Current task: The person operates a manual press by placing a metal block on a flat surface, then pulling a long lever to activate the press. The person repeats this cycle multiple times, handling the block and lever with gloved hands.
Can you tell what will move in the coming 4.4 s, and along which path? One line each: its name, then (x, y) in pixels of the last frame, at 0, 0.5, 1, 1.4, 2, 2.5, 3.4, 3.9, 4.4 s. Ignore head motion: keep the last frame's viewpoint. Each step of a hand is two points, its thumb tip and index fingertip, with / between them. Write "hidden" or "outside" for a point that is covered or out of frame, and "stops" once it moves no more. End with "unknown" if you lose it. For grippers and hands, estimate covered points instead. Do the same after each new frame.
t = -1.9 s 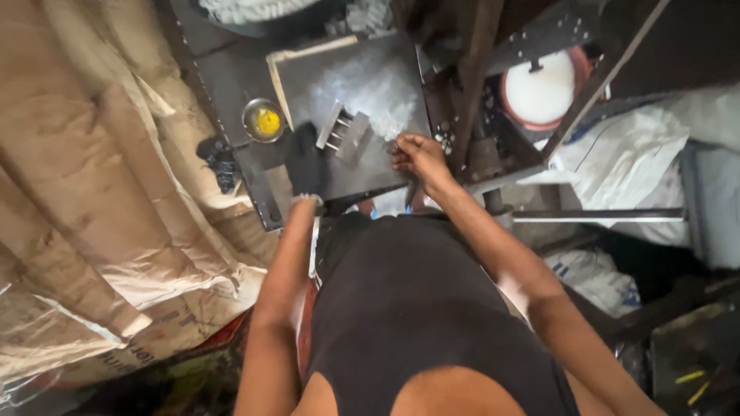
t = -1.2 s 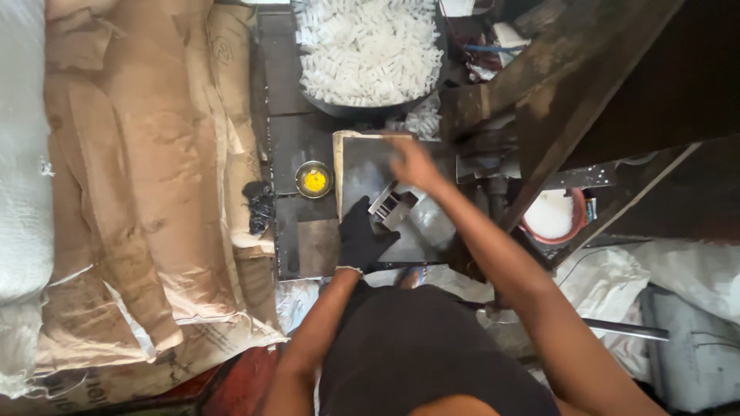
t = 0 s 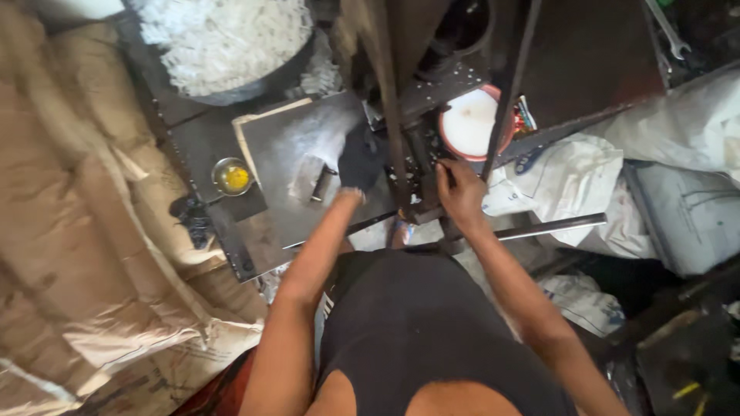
steel mold block with pins: (309, 180) (309, 180) (299, 172) (313, 169) (361, 99) (371, 98) (394, 117) stops
flat steel mold half: hidden (364, 142) (333, 182) (323, 173) (368, 106) hidden hidden hidden hidden
long steel crossbar handle: (462, 242) (462, 242) (462, 242) (462, 242) (462, 242) (462, 242) (465, 237) (445, 238) (453, 247)
left hand: (384, 148)/(365, 126) (365, 154)/(354, 142) (287, 199)/(277, 187) (326, 191)/(288, 165) (373, 118)/(344, 88) (387, 108)/(372, 92) (333, 193)/(332, 189) (398, 264)/(384, 251) (393, 274)/(378, 272)
right hand: (437, 165)/(439, 161) (424, 180)/(424, 175) (324, 184)/(335, 154) (331, 177)/(336, 159) (444, 151)/(448, 150) (440, 153)/(445, 157) (514, 212)/(520, 202) (432, 229)/(423, 230) (626, 174)/(608, 185)

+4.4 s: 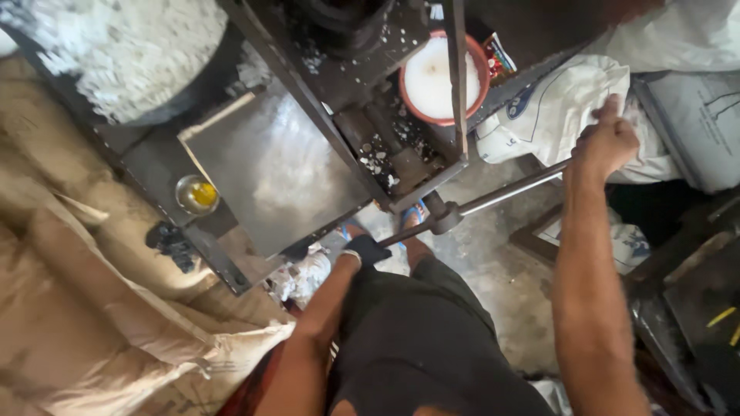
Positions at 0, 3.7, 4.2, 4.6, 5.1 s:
long steel crossbar handle: (443, 216) (457, 219) (434, 204) (452, 195) (434, 180)
left hand: (389, 254)/(376, 253) (378, 173)/(364, 163) (379, 254)/(365, 254) (378, 246)/(371, 247) (368, 222)/(363, 218)
right hand: (619, 100)/(601, 116) outside outside (603, 91)/(590, 110) (496, 199)/(491, 222)

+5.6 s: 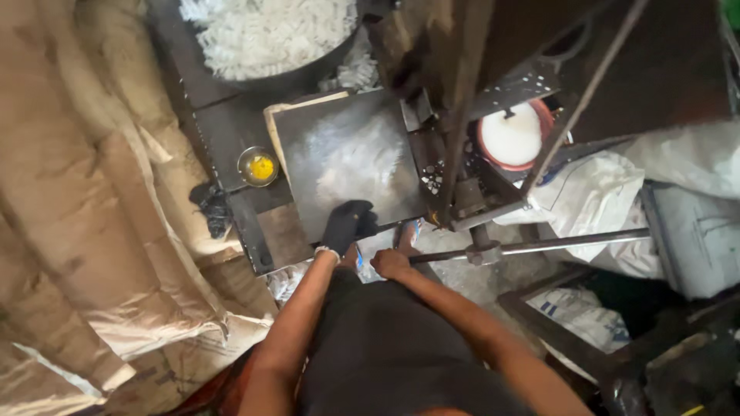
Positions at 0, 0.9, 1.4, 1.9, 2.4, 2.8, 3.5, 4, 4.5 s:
steel mold block with pins: (417, 111) (404, 122) (395, 130) (341, 190) (331, 193) (331, 193) (331, 193) (328, 204) (356, 196)
flat steel mold half: hidden hidden (403, 140) (352, 196) (360, 212) (375, 196) hidden hidden hidden
left hand: (366, 206)/(372, 207) (433, 130)/(415, 115) (396, 149)/(376, 122) (340, 210)/(318, 193) (322, 234)/(313, 217) (381, 206)/(369, 190) (417, 138)/(412, 133) (345, 231)/(315, 177) (347, 173)/(359, 175)
right hand: (365, 261)/(372, 260) (481, 114)/(473, 115) (496, 124)/(490, 126) (363, 229)/(375, 186) (352, 234)/(373, 186) (412, 233)/(410, 218) (478, 196)/(480, 191) (465, 188)/(468, 184) (470, 190)/(472, 186)

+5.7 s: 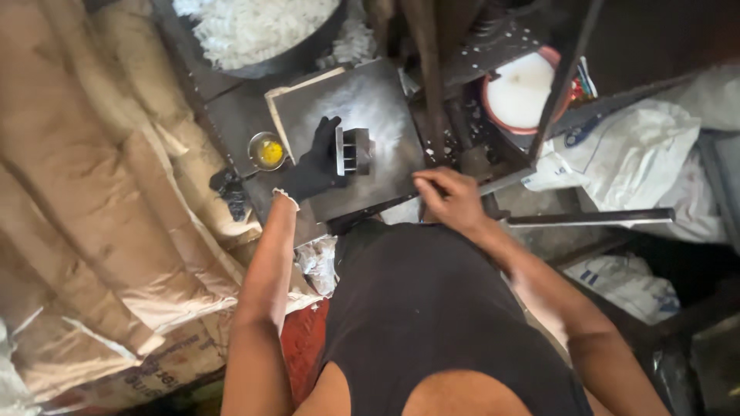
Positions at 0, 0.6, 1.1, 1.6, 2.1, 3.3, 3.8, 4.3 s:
steel mold block with pins: (353, 151) (340, 155) (333, 156) (335, 153) (336, 164) (336, 152) (335, 150) (346, 139)
flat steel mold half: hidden hidden hidden hidden hidden (404, 108) (374, 161) (351, 145)
small white molded plastic piece: hidden (357, 159) (388, 163) (288, 32) hidden hidden hidden hidden
left hand: (346, 177)/(337, 118) (322, 133)/(317, 124) (302, 160)/(299, 147) (348, 189)/(305, 159) (337, 171)/(324, 167) (403, 119)/(394, 108) (328, 181)/(317, 171) (352, 159)/(322, 137)
right hand: (420, 181)/(419, 173) (361, 160)/(359, 162) (392, 164)/(389, 167) (292, 33)/(286, 28) (338, 145)/(328, 143) (467, 148)/(471, 148) (367, 171)/(384, 140) (378, 166)/(374, 158)

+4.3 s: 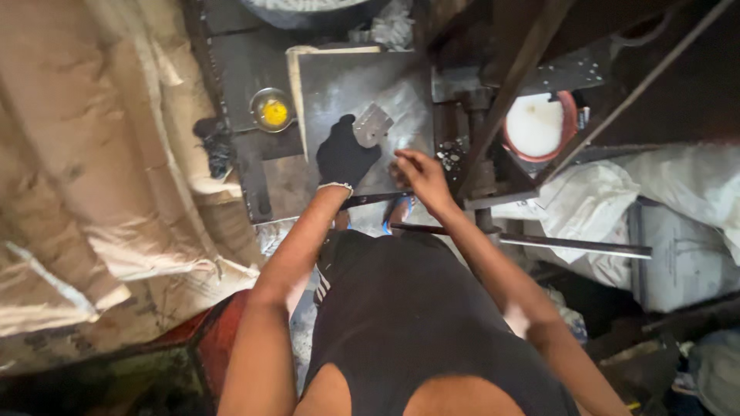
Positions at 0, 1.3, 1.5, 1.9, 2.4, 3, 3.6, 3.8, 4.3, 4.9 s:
steel mold block with pins: (370, 124) (461, 75) (451, 81) stops
long steel crossbar handle: (491, 238) (491, 238) (491, 238) (491, 243) (464, 234) (477, 235) (492, 232) (502, 230) stops
left hand: (377, 146)/(351, 116) (477, 85)/(464, 65) (440, 98)/(441, 90) (370, 177)/(370, 174) (408, 257)/(391, 234) (405, 250)/(390, 245) (457, 195)/(452, 172) (503, 153)/(493, 145) (502, 156)/(499, 153) (507, 161)/(505, 161)
right hand: (400, 160)/(396, 151) (517, 148)/(518, 150) (522, 158)/(524, 158) (546, 230)/(547, 220) (475, 225)/(458, 221) (647, 200)/(633, 217) (618, 192)/(613, 202) (668, 178)/(677, 180) outside outside

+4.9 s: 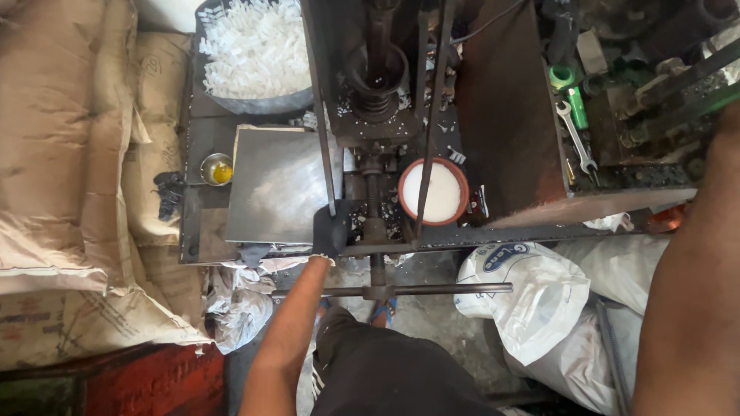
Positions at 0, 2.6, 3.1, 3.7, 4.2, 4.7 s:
handful of white plastic granules: hidden hidden hidden hidden (456, 178) (499, 111)
left hand: (347, 201)/(355, 205) (353, 197)/(360, 202) (355, 197)/(362, 202) (360, 196)/(365, 196) stops

